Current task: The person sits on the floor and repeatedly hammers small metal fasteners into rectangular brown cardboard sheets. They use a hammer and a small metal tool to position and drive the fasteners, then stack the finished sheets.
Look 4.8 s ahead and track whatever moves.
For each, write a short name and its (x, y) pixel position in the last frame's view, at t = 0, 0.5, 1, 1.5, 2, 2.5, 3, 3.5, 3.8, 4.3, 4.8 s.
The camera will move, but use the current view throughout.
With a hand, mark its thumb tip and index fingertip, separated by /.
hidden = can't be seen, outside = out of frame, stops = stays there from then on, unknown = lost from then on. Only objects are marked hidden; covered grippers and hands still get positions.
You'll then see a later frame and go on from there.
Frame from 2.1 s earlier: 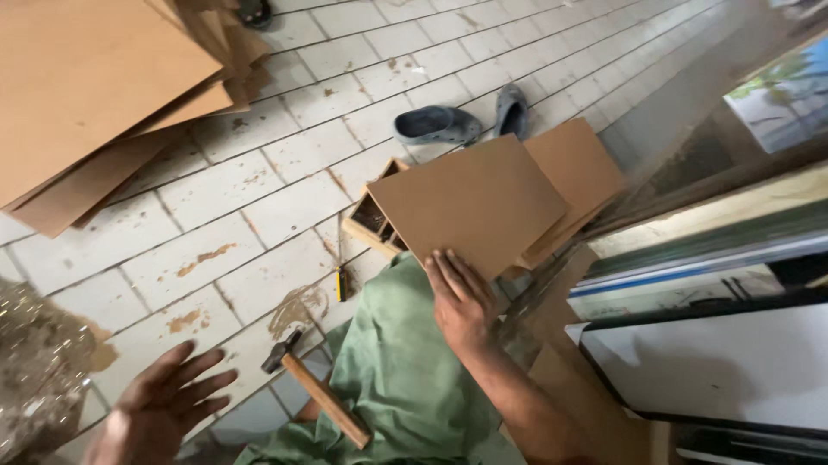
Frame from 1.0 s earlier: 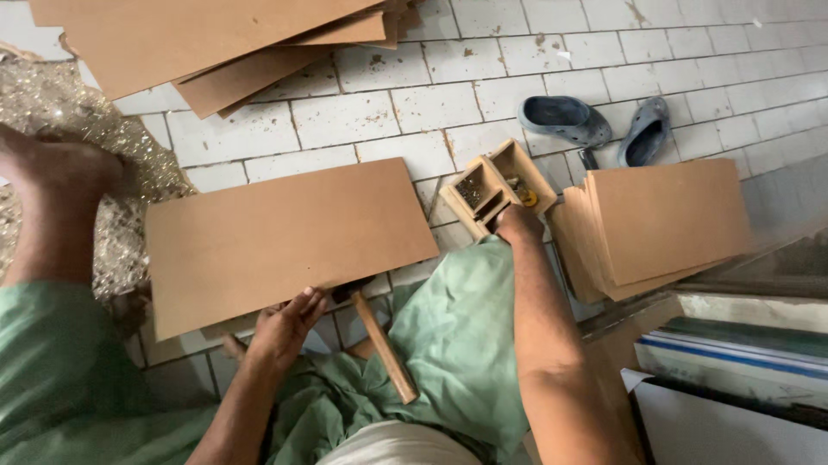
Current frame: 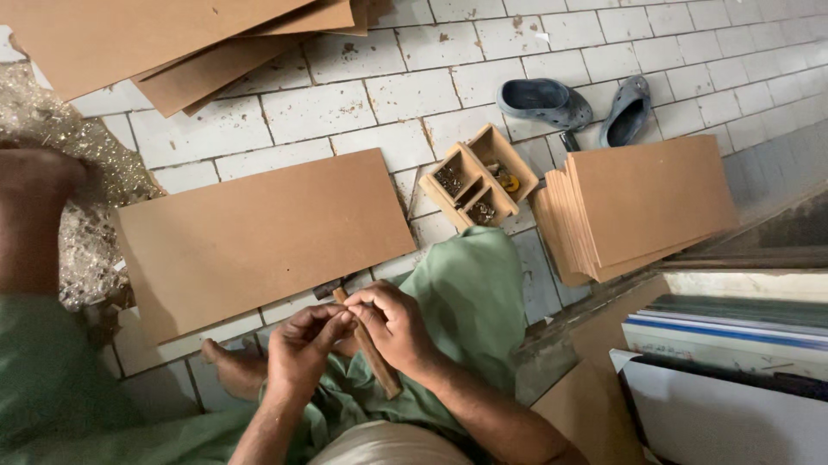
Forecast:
brown cardboard sheet: (267, 242) (267, 242) (267, 242) (267, 242) (267, 242) (267, 242) (267, 242) (267, 242) (267, 242) (267, 242) (242, 220)
small metal hanger: (344, 307) (292, 332) (267, 318) (277, 329) (271, 327) (268, 332) (271, 336) (268, 338) (266, 335) (279, 317) (296, 302)
small metal split pin: hidden hidden hidden (272, 327) (259, 331) (258, 329) (258, 327) (257, 326) (258, 328) (280, 309) (296, 295)
left hand: (341, 321)/(344, 311) (284, 337)/(287, 328) (268, 312)/(275, 310) (273, 328)/(275, 318) (266, 334)/(269, 324) (272, 334)/(277, 324) (268, 330)/(274, 319) (264, 334)/(269, 321) (262, 335)/(267, 324) (270, 318)/(260, 300) (225, 261)/(237, 260)
right hand: (358, 304)/(357, 297) (444, 174)/(443, 164) (434, 161)/(439, 160) (277, 326)/(280, 325) (263, 332)/(271, 331) (263, 330)/(271, 329) (264, 328)/(272, 327) (260, 327)/(270, 327) (262, 324)/(273, 324) (285, 305)/(288, 305) (300, 297)/(302, 293)

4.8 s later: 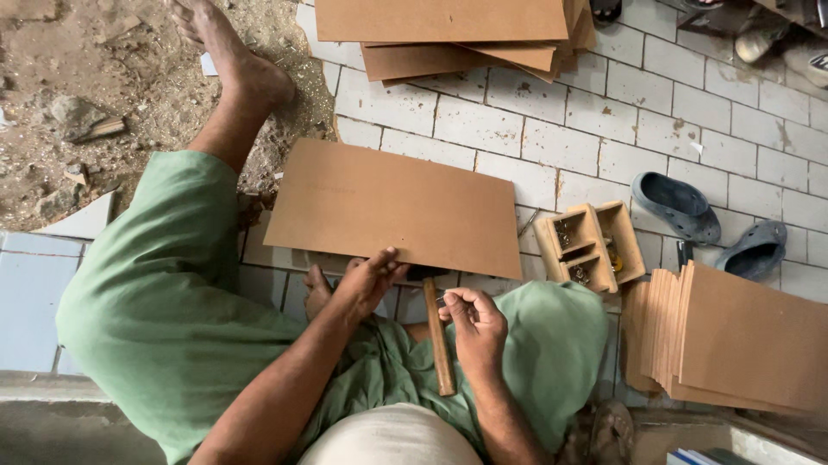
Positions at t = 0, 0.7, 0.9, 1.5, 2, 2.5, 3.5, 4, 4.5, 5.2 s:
brown cardboard sheet: (396, 209) (406, 224) (404, 226) (386, 240) (375, 198) (369, 219) (377, 193) (369, 198) (356, 204) (371, 210)
yellow and black screwdriver: hidden hidden hidden (532, 248) hidden hidden (469, 319) (433, 329) (434, 330) (437, 336)
small metal split pin: (445, 294) (430, 306) (432, 302) (440, 286) (447, 272) (404, 261) (396, 251) (383, 262) (382, 263) (388, 271)
left hand: (394, 241)/(395, 242) (408, 325)/(413, 312) (407, 331)/(412, 319) (400, 328)/(419, 292) (417, 299)/(414, 279) (397, 278)/(391, 265) (387, 276)/(382, 264) (377, 280)/(381, 278) (377, 281)/(384, 279) (386, 290)/(387, 283)
right hand: (449, 297)/(449, 294) (433, 305)/(437, 304) (431, 307)/(437, 308) (483, 293)/(486, 279) (454, 283)/(447, 277) (441, 277)/(444, 256) (492, 360)/(500, 328) (454, 378)/(452, 348) (457, 379)/(445, 352) (463, 378)/(448, 354)

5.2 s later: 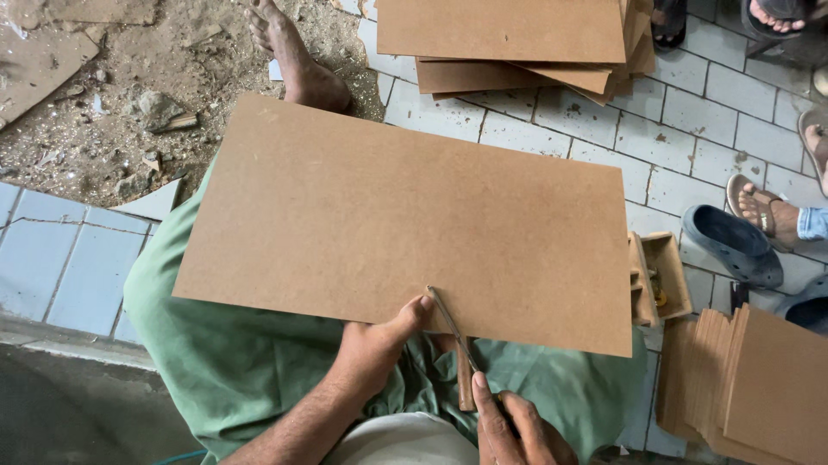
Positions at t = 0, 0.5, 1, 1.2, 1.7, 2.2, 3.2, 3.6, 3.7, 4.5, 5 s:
brown cardboard sheet: (417, 226) (416, 228) (418, 230) (414, 228) (396, 230) (408, 238) (388, 226) (393, 230) (361, 226) (350, 242) (408, 237)
yellow and black screwdriver: (470, 358) (472, 362) (472, 365) (470, 366) (465, 363) (468, 367) (464, 372) (463, 376) (461, 376) (461, 364) (453, 347)
small metal split pin: (428, 288) (430, 290) (431, 293) (429, 294) (421, 292) (428, 297) (420, 299) (419, 304) (417, 305) (423, 301) (428, 295)
left hand: (425, 306)/(426, 299) (424, 307)/(424, 296) (425, 309)/(427, 296) (424, 310)/(423, 299) (422, 309)/(425, 305) (422, 314)/(418, 297) (417, 316)/(416, 302) (413, 319)/(413, 305) (416, 323)/(419, 322) (419, 315)/(404, 295) (441, 293)/(429, 276)
right hand: (493, 403)/(481, 377) (497, 411)/(485, 386) (495, 412)/(483, 388) (492, 411)/(480, 387) (477, 404)/(472, 378) (483, 402)/(475, 383) (479, 409)/(471, 392) (480, 415)/(473, 399) (474, 412)/(468, 400) (478, 407)/(476, 382) (485, 396)/(471, 366)

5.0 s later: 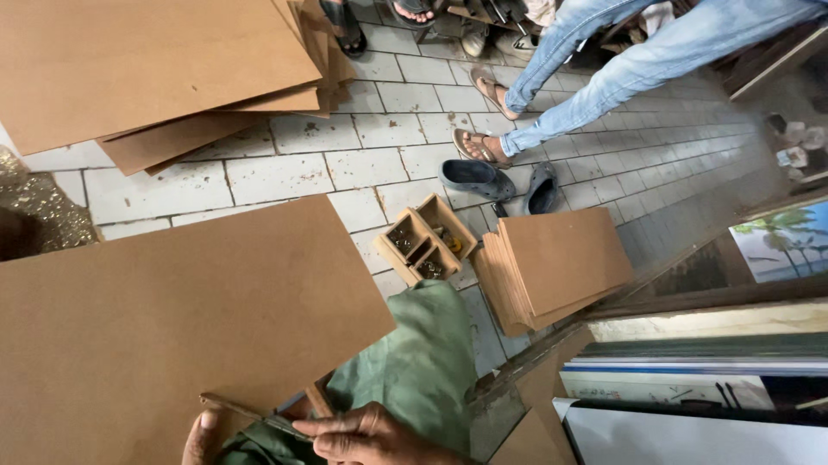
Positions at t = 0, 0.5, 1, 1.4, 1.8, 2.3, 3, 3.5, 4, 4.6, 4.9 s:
brown cardboard sheet: (168, 342) (186, 326) (190, 267) (198, 256) (195, 251) (195, 251) (195, 251) (195, 251) (227, 300) (223, 87) (223, 87)
wooden-handled hammer: (318, 400) (318, 400) (318, 400) (318, 400) (307, 381) (267, 299) (254, 298) (282, 378) (289, 392) stops
yellow and black screwdriver: (274, 421) (346, 322) (392, 258) (362, 266) (366, 278) stops
small metal split pin: (204, 397) (224, 371) (214, 283) (217, 279) (221, 275) hidden hidden hidden hidden hidden hidden
left hand: (216, 386)/(199, 375) (229, 358)/(228, 354) (209, 288)/(220, 291) (217, 268)/(219, 278) (232, 294)/(225, 312) (174, 301)/(158, 277) (172, 303)/(154, 276) (142, 332)/(72, 323) (154, 425)/(136, 376) (97, 416)/(114, 403) (124, 427)/(136, 416)

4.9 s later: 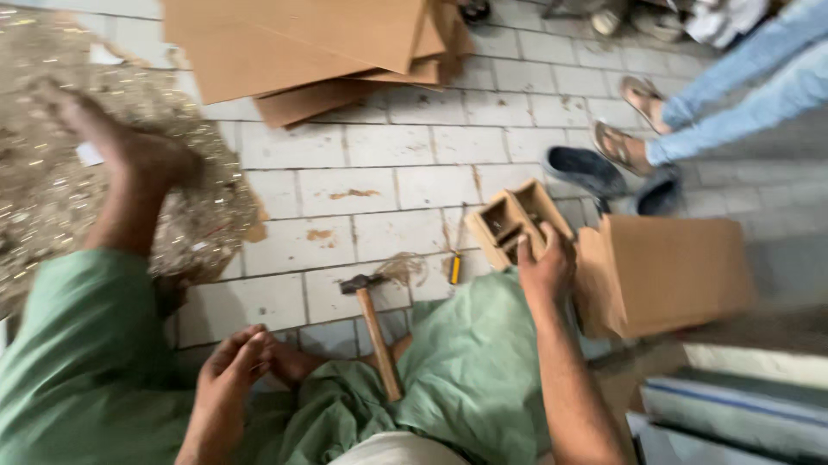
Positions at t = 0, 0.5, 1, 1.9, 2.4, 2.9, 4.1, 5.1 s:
brown cardboard sheet: (679, 271) (662, 272) (336, 291) (327, 255) stops
small metal hanger: hidden hidden hidden hidden (503, 239) (381, 329) (354, 311) (350, 314)
left hand: (254, 340)/(262, 333) (278, 338)/(280, 333) (273, 310)/(301, 305) (332, 306)/(345, 310) (361, 314)/(365, 318) (372, 335)/(377, 332) (353, 311)/(357, 306) (347, 322)/(345, 317)
right hand: (522, 241)/(544, 228) (597, 282)/(623, 263) (492, 312)/(482, 297) (507, 257)/(517, 246) (503, 239)/(505, 239) (389, 326)/(384, 331) (492, 214)/(489, 210) (433, 271)/(431, 262)

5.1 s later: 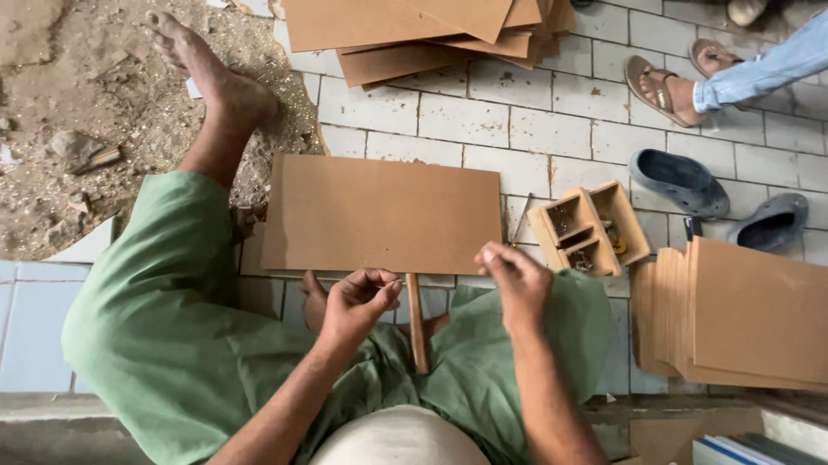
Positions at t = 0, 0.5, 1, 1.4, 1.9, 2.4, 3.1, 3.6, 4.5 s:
brown cardboard sheet: (384, 216) (384, 216) (384, 216) (384, 216) (380, 214) (395, 230) (374, 248) (480, 198) (415, 226)
small metal hanger: (400, 280) (414, 309) (414, 315) (432, 309) (453, 303) (430, 313) hidden hidden hidden
small metal split pin: hidden (420, 309) (418, 306) (434, 302) (452, 297) (428, 313) hidden hidden hidden
left hand: (395, 287)/(394, 283) (407, 314)/(408, 305) (407, 312)/(408, 304) (410, 321)/(412, 307) (378, 250)/(366, 248) (397, 314)/(402, 304) (392, 340)/(401, 342) (402, 347)/(415, 310) (382, 297)/(369, 273)
right hand: (491, 256)/(491, 246) (425, 319)/(425, 314) (423, 313)/(423, 308) (427, 310)/(427, 299) (457, 308)/(456, 299) (438, 317)/(439, 310) (415, 326)/(418, 313) (501, 282)/(507, 278) (490, 237)/(482, 227)

